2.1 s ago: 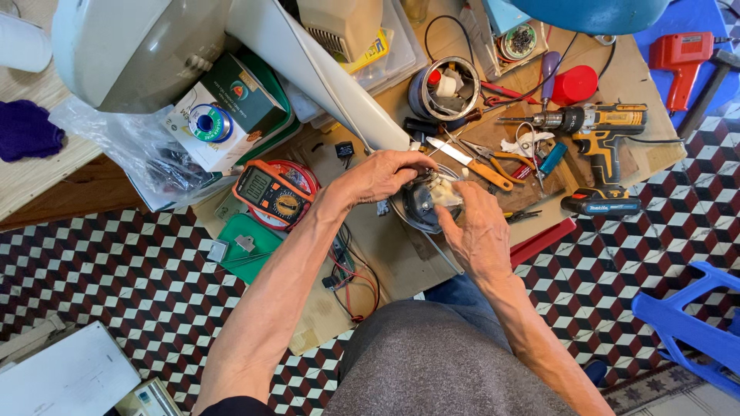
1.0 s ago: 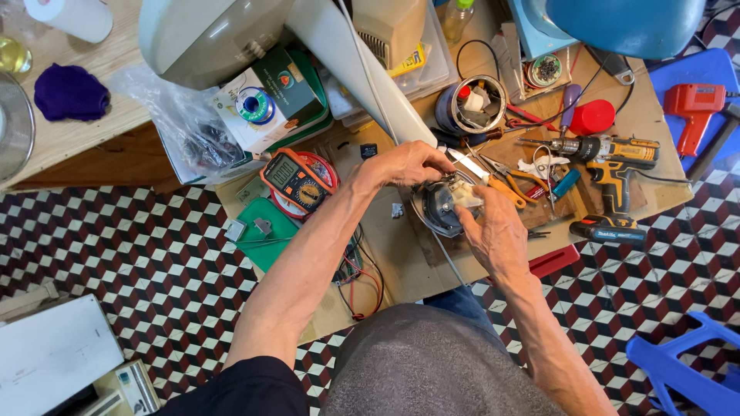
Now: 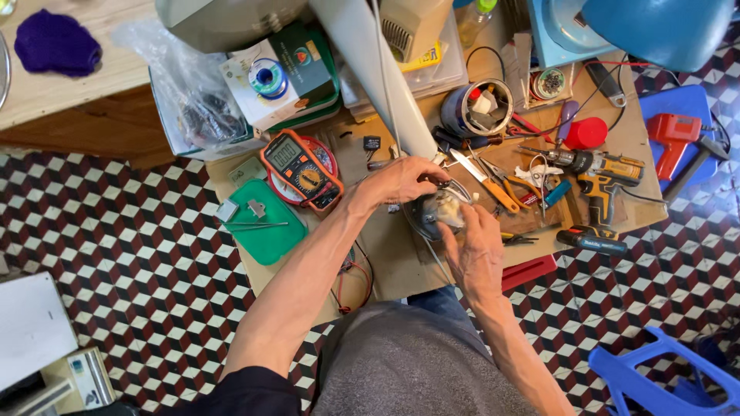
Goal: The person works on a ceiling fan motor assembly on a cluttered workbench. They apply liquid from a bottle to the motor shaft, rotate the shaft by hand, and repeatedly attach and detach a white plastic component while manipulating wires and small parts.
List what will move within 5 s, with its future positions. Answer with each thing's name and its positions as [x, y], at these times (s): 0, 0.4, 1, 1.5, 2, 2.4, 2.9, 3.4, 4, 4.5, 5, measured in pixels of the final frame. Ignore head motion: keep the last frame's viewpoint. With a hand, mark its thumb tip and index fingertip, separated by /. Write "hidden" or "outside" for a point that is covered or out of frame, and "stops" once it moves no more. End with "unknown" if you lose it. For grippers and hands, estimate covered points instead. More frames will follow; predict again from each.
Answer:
fan motor with white plastic gearbox: [439, 211] [451, 201] [460, 193] stops
left hand: [433, 189]/[446, 178] [439, 188]/[446, 172] [452, 174]/[456, 160] [452, 172]/[460, 159] [452, 175]/[461, 160] [453, 172]/[457, 160] [454, 178]/[456, 166] [456, 171]/[458, 163] [457, 172]/[459, 164] stops
right hand: [441, 228]/[462, 204] [455, 220]/[480, 196] [471, 196]/[487, 175] [472, 197]/[485, 175] stops

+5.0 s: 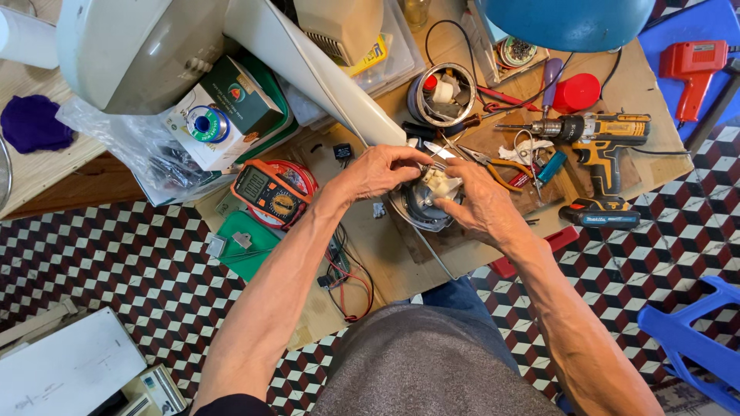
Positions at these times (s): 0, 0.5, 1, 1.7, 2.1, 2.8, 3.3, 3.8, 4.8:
left hand: [417, 176]/[429, 163] [417, 190]/[418, 149] [442, 223]/[412, 172] [452, 225]/[418, 182] [448, 215]/[421, 183] [448, 217]/[422, 185] [448, 217]/[421, 183] [448, 215]/[419, 184] [458, 213]/[420, 175]
right hand: [439, 205]/[449, 171] [439, 205]/[449, 167] [438, 203]/[449, 163] [449, 210]/[454, 164] [511, 189]/[507, 173] [532, 165]/[533, 155] [530, 162]/[531, 155] [541, 153]/[535, 153] [444, 175]/[423, 168]

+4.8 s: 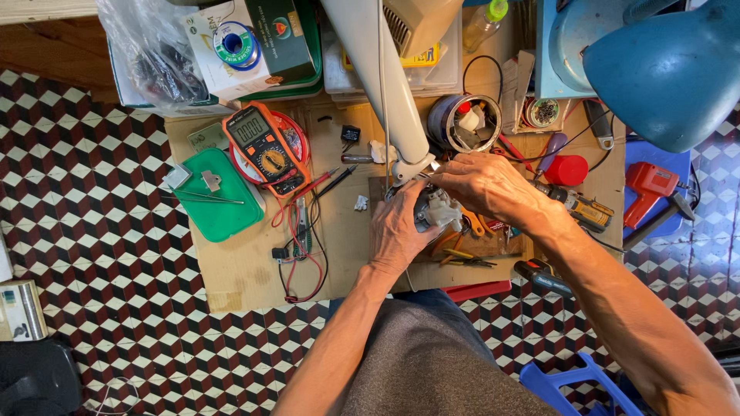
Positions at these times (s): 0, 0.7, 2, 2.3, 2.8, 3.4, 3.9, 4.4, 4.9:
right hand: [448, 190]/[432, 175] [453, 195]/[442, 182] [524, 210]/[528, 207] [514, 212]/[530, 203] [511, 213]/[514, 204] [491, 204]/[499, 199] [503, 201]/[500, 195] [505, 206]/[508, 202] [514, 201]/[508, 200]

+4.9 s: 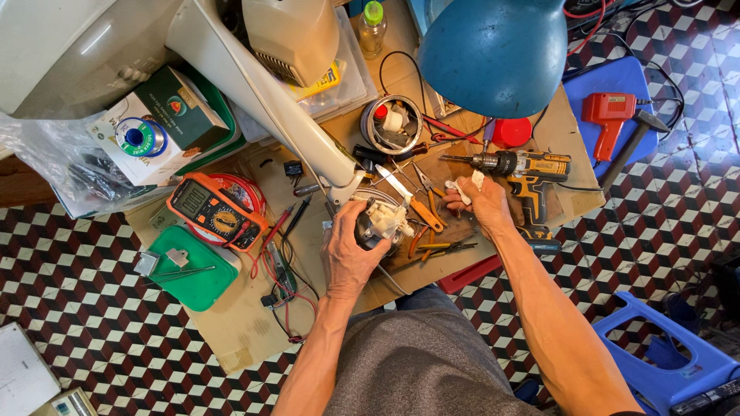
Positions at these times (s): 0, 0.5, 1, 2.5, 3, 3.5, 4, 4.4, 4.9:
crumpled white tissue: [465, 187] [484, 182] [468, 198] [453, 183] [447, 176] [404, 179] [367, 174] [358, 173] [362, 169]
left hand: [389, 238]/[363, 204] [387, 240]/[362, 205] [389, 240]/[363, 205] [386, 241]/[363, 205] [387, 239]/[363, 205] [392, 236]/[362, 202] [351, 213]/[349, 189] [364, 187]/[352, 171] [363, 182]/[355, 175]
right hand: [462, 179]/[459, 179] [478, 175]/[470, 175] [467, 186]/[460, 181] [465, 173]/[459, 171] [455, 183]/[455, 166] [415, 180]/[416, 165] [380, 171]/[384, 161] stops

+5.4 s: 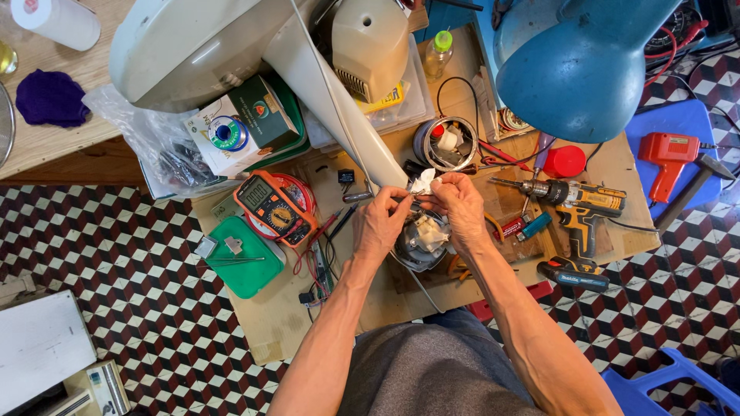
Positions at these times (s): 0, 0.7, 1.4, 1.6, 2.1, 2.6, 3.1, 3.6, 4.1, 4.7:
crumpled white tissue: [423, 181] [418, 181] [453, 190] [485, 201] [505, 193] stops
left hand: [411, 199]/[405, 196] [411, 198]/[409, 196] [437, 249]/[416, 213] [432, 246]/[413, 211] [407, 213]/[409, 208] [412, 212]/[414, 206] [411, 213]/[413, 206] [413, 212]/[415, 208] [416, 212]/[418, 207] [422, 254]/[413, 213]
right hand: [436, 182]/[441, 180] [423, 195]/[421, 194] [471, 189]/[468, 188] [507, 199]/[511, 201] [432, 200]/[428, 198] [433, 203]/[428, 203] [433, 204]/[431, 201] [439, 195]/[434, 194] [452, 195]/[448, 196] [453, 182]/[448, 185]

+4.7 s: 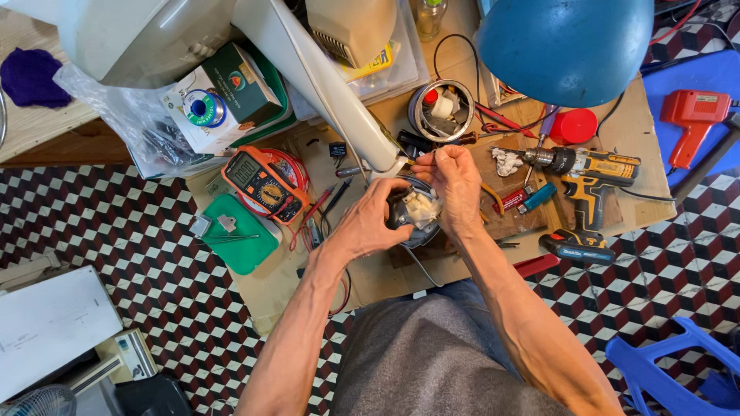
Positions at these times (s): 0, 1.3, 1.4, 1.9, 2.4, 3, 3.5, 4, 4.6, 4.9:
left hand: [409, 231]/[401, 188] [438, 223]/[404, 197] [440, 223]/[406, 195] [434, 226]/[405, 196] [439, 213]/[401, 193] [430, 233]/[403, 189] [399, 192]/[403, 191] stops
right hand: [444, 153]/[440, 156] [458, 210]/[449, 210] [458, 208]/[452, 210] [453, 208]/[445, 211] [450, 207]/[446, 209] [450, 205]/[447, 204] [447, 204]/[442, 204] [445, 203]/[442, 203] [493, 180]/[491, 183] [456, 184]/[456, 186]

